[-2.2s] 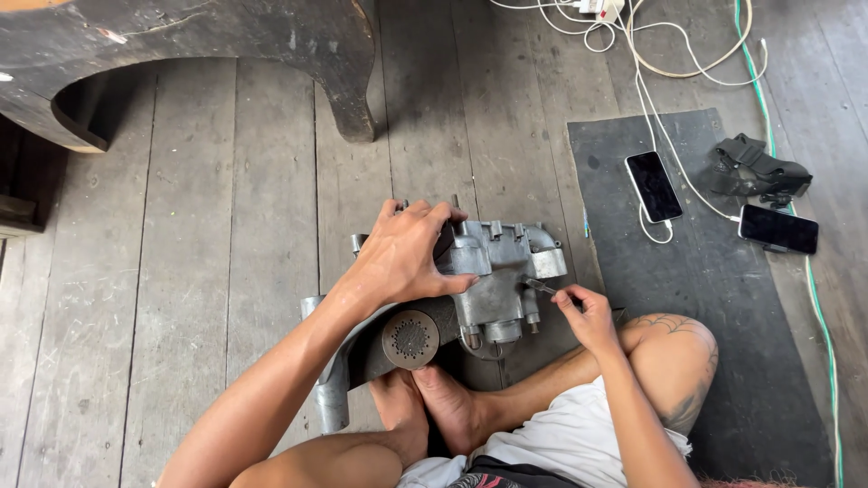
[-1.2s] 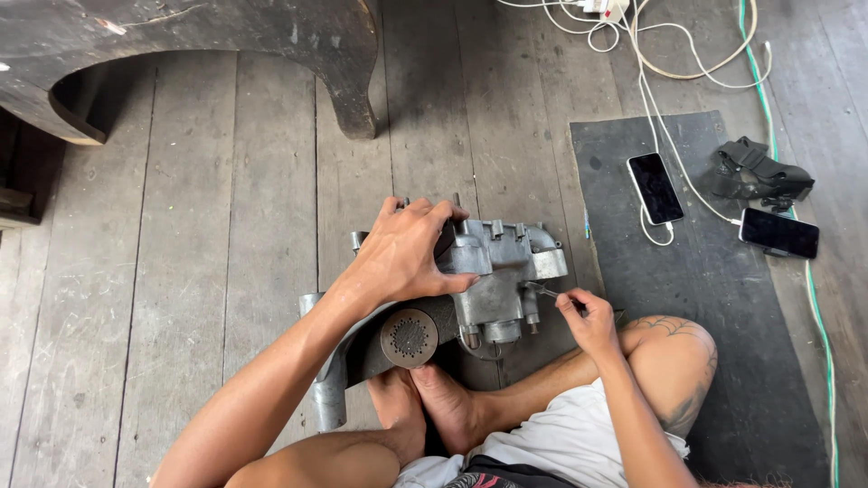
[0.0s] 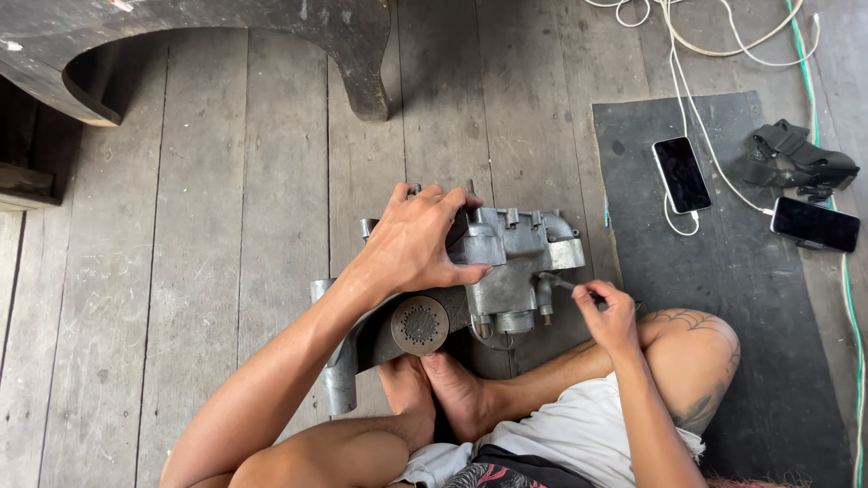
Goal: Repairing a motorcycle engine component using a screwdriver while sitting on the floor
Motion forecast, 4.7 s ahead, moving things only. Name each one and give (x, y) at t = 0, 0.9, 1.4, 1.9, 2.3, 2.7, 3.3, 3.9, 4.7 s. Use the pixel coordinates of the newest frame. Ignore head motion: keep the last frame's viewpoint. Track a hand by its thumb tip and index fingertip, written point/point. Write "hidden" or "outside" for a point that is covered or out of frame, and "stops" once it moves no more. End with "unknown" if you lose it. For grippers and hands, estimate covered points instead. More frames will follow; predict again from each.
small dark cleaning brush: (574, 287) (574, 286) (572, 287) (571, 288) (568, 299) (554, 311) (566, 291) (559, 304) (557, 308)
left hand: (480, 274)/(472, 210) (481, 273)/(474, 207) (479, 274)/(473, 207) (479, 274)/(471, 208) (480, 274)/(471, 207) (480, 274)/(474, 207) (479, 272)/(473, 207) (482, 276)/(472, 208) (491, 260)/(473, 206)
right hand: (572, 291)/(572, 297) (573, 288)/(569, 298) (571, 291)/(565, 302) (566, 292)/(563, 303) (571, 296)/(568, 308) (554, 308)/(563, 314) (559, 296)/(573, 302) (553, 308)/(570, 314) (553, 309)/(567, 311)

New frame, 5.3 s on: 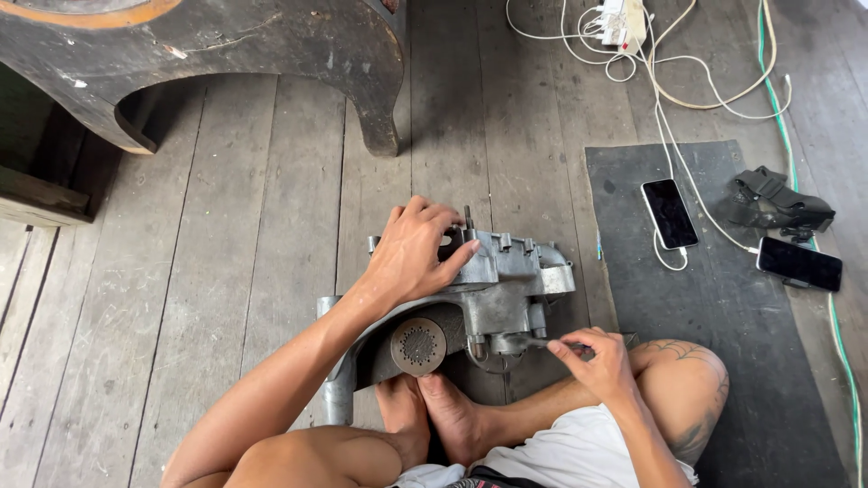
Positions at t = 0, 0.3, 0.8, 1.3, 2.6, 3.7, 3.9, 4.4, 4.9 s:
small dark cleaning brush: (548, 344) (553, 339) (555, 342) (554, 338) (568, 335) (555, 341) (553, 341) (547, 346) (538, 351)
left hand: (476, 247)/(459, 226) (465, 234)/(457, 236) (465, 226)/(452, 245) (464, 226)/(446, 252) stops

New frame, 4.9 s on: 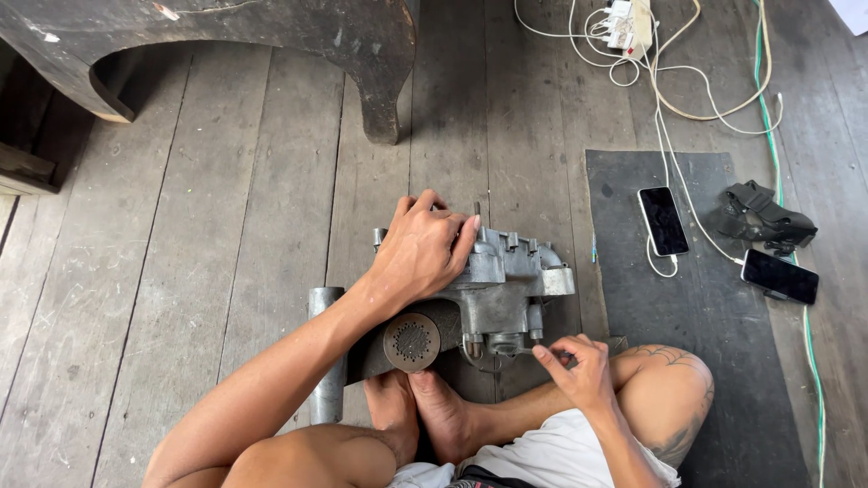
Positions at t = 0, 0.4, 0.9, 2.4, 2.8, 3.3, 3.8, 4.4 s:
small dark cleaning brush: (534, 351) (563, 330) (557, 321) (530, 301) (531, 312) (533, 325) (563, 310) (559, 309)
left hand: (476, 222)/(452, 248) (478, 223)/(452, 248) (474, 225)/(460, 240) (474, 227)/(465, 229) stops
right hand: (540, 346)/(553, 357) (562, 332)/(573, 345) (557, 322)/(568, 334) (533, 303)/(546, 316) (532, 313)/(546, 325) (537, 321)/(550, 333) (563, 312)/(570, 326) (558, 311)/(564, 325)

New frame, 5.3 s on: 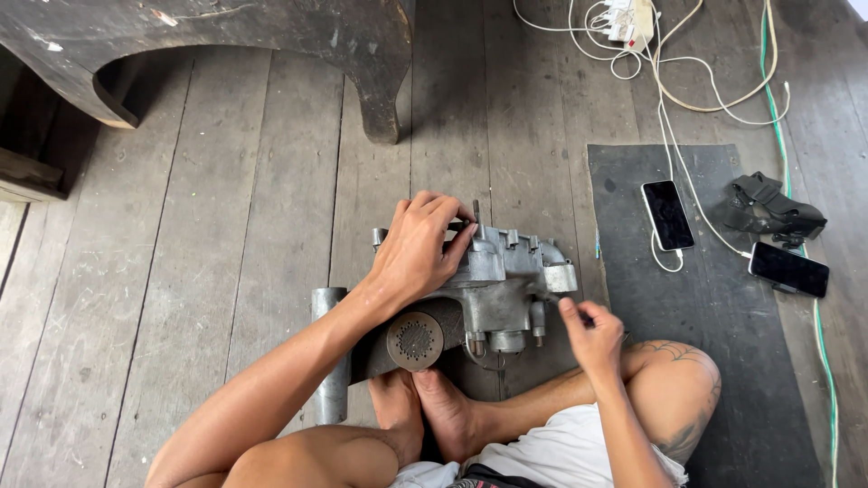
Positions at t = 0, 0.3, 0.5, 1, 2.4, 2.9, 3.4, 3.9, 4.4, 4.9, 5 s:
small dark cleaning brush: (562, 302) (548, 307) (564, 296) (562, 298) (544, 322) (546, 333) (532, 361) (543, 348) (538, 343) (550, 341) (546, 340)
left hand: (468, 231)/(467, 224) (468, 233)/(467, 225) (468, 235)/(465, 226) (472, 232)/(462, 229) (472, 231)/(447, 216) (476, 226)/(445, 214) (475, 226)/(447, 216) (475, 226)/(448, 216) (476, 226)/(448, 220) (475, 226)/(443, 230) (475, 227)/(443, 232)
right hand: (559, 305)/(566, 316) (550, 309)/(555, 320) (560, 302)/(568, 314) (560, 303)/(565, 315) (540, 325)/(553, 336) (547, 335)/(563, 349) (537, 360)/(554, 366) (550, 346)/(562, 358) (540, 342)/(553, 353) (550, 341)/(566, 356) (544, 343)/(557, 354)

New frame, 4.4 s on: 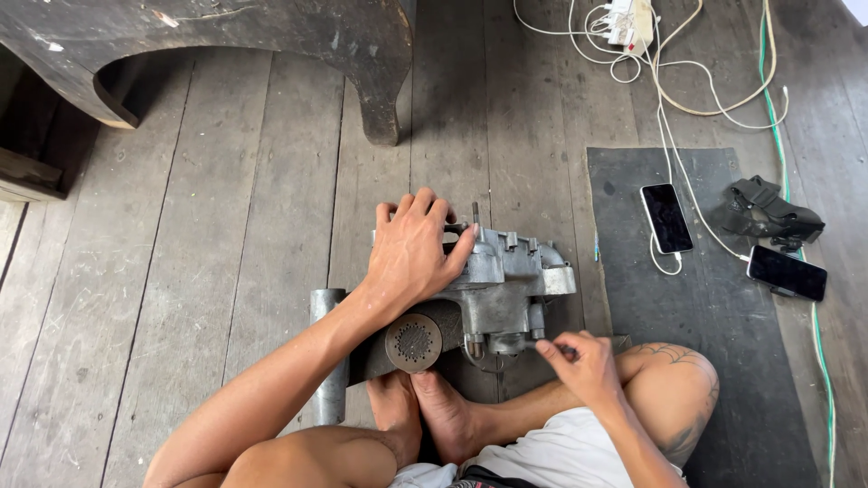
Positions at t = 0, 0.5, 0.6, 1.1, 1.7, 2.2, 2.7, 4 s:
small dark cleaning brush: (537, 346) (549, 343) (545, 343) (547, 334) (541, 334) (552, 319) (557, 308) (558, 308)
right hand: (539, 344)/(552, 355) (549, 343)/(565, 358) (543, 346)/(556, 356) (548, 339)/(559, 350) (541, 336)/(553, 345) (547, 323)/(557, 334) (550, 313)/(559, 324) (555, 315)/(558, 329)

